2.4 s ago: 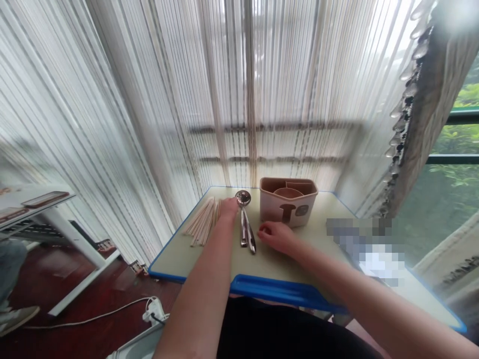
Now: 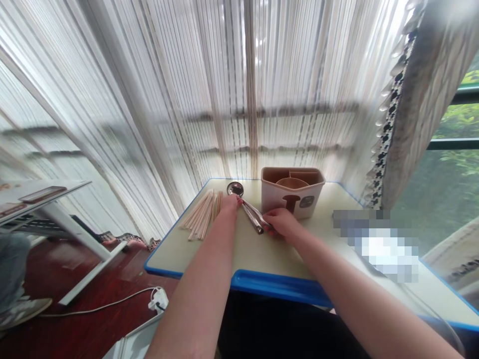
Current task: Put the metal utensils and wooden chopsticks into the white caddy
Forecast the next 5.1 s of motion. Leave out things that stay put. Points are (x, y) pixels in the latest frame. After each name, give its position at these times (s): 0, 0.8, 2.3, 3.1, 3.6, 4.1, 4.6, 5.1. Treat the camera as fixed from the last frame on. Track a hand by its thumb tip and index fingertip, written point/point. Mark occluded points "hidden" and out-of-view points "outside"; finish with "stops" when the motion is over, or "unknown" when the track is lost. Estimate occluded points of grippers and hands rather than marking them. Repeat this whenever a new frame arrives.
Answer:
slotted steel ladle: (250, 207) (249, 203) (248, 182) (244, 181) (248, 182) (270, 158) (338, 136) (326, 139)
left hand: (238, 195)/(237, 194) (235, 194)/(236, 192) (231, 179)/(225, 172) (241, 176)/(242, 176) (247, 177)/(247, 178) (268, 151)/(264, 150) (352, 120)/(342, 121) (338, 118)/(327, 119)
right hand: (262, 217)/(261, 222) (265, 214)/(265, 216) (270, 201)/(264, 198) (265, 205)/(264, 203) (262, 213)/(266, 219) (282, 195)/(280, 186) (319, 177)/(322, 164) (325, 172)/(318, 167)

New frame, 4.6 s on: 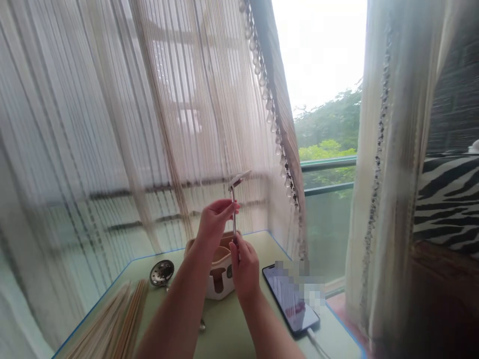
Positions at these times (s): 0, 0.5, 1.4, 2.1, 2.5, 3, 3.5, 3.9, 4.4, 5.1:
slotted steel ladle: (234, 214) (230, 214) (236, 209) (235, 222) (238, 226) (244, 232) (246, 236) stops
left hand: (237, 205)/(235, 202) (228, 204)/(225, 201) (234, 208)/(234, 204) (236, 224)/(235, 220) (240, 235)/(240, 230) (242, 240)/(243, 238) (243, 245)/(243, 243) (242, 246)/(242, 244) (220, 236)/(222, 229) (156, 269)/(152, 263)
right hand: (234, 247)/(235, 233) (237, 242)/(233, 235) (234, 243)/(235, 232) (247, 250)/(247, 239) unknown

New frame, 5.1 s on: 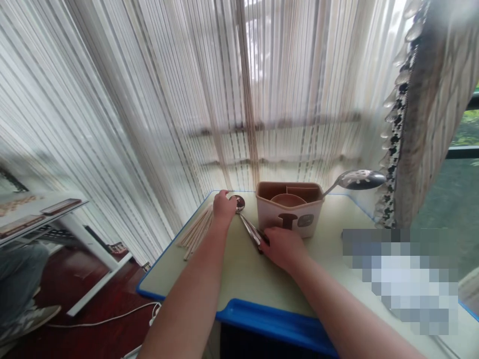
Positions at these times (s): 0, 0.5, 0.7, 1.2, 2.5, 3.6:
slotted steel ladle: (249, 224) (249, 228) (250, 226) (249, 228) (248, 207) (252, 200)
left hand: (233, 199)/(229, 194) (231, 205)/(231, 201) (231, 209)/(232, 203) (230, 204)/(228, 198) (235, 183)/(233, 178) (247, 187)/(248, 184)
right hand: (262, 240)/(267, 242) (261, 245)/(265, 248) (261, 244)/(264, 246) (261, 243)/(260, 243) (257, 236)/(260, 241) (262, 228)/(262, 230)

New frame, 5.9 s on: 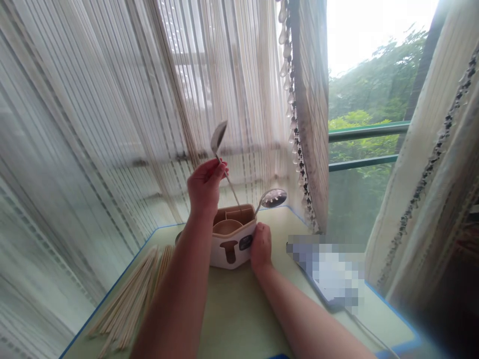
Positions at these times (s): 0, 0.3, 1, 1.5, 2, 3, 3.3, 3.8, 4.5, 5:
slotted steel ladle: (227, 177) (245, 187) (258, 204) (258, 208) (258, 208) (263, 208) stops
slotted steel ladle: (179, 238) (179, 238) (179, 238) (179, 238) (179, 238) (179, 238) (179, 238) (199, 270) (200, 269) (199, 255)
left hand: (225, 166)/(220, 160) (248, 180)/(245, 176) (260, 208)/(260, 204) (259, 213)/(261, 209) (259, 213)/(263, 213) (219, 173)/(224, 174) (170, 222)/(172, 215) (188, 244)/(186, 233) (179, 229)/(181, 234) (181, 223)/(188, 220)
right hand: (262, 224)/(256, 229) (265, 223)/(259, 227) (263, 223)/(257, 228) (263, 223)/(258, 228) (262, 223)/(258, 229) (224, 258)/(221, 253) (206, 305)/(188, 298) (216, 291)/(214, 284) (214, 284)/(214, 285) (211, 271)/(210, 265)

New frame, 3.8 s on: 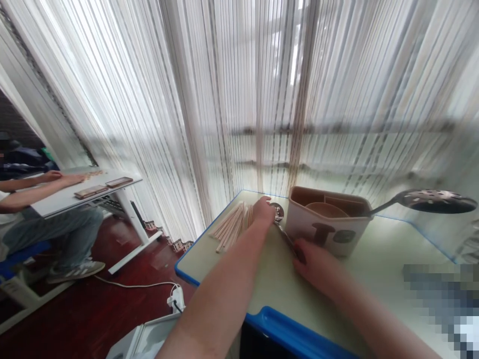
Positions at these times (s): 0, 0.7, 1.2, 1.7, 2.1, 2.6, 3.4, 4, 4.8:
slotted steel ladle: (284, 234) (288, 234) (298, 220) (298, 221) (300, 219) (303, 216) (369, 176) (363, 174) (367, 172)
left hand: (272, 210)/(271, 200) (269, 194)/(269, 199) (282, 187)/(287, 187) (285, 188)/(288, 187) (288, 191)/(290, 188) (296, 200)/(298, 198) (379, 152)/(366, 152) (367, 149)/(354, 153) (371, 152)/(360, 151)
right hand: (299, 259)/(295, 253) (300, 252)/(298, 253) (304, 240)/(300, 235) (303, 241)/(299, 232) (304, 239)/(300, 229) (307, 239)/(303, 230) (361, 224)/(356, 214) (370, 218)/(371, 210) (365, 215)/(361, 204)

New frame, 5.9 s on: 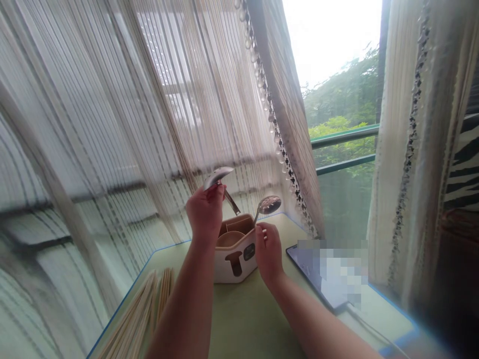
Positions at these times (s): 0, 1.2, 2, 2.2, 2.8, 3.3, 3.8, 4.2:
slotted steel ladle: (226, 194) (244, 215) (254, 215) (256, 216) stops
left hand: (223, 186)/(222, 185) (247, 215)/(251, 208) (255, 215)/(257, 209) (258, 217)/(260, 212) (257, 221)/(259, 217) (257, 219)/(260, 217) (256, 219)/(258, 218) (214, 214)/(214, 213)
right hand: (261, 227)/(257, 227) (267, 227)/(261, 231) (262, 229)/(256, 234) (263, 229)/(257, 234) (262, 229)/(257, 234) (262, 232)/(257, 234) (262, 231)/(259, 231) (242, 252)/(238, 247)

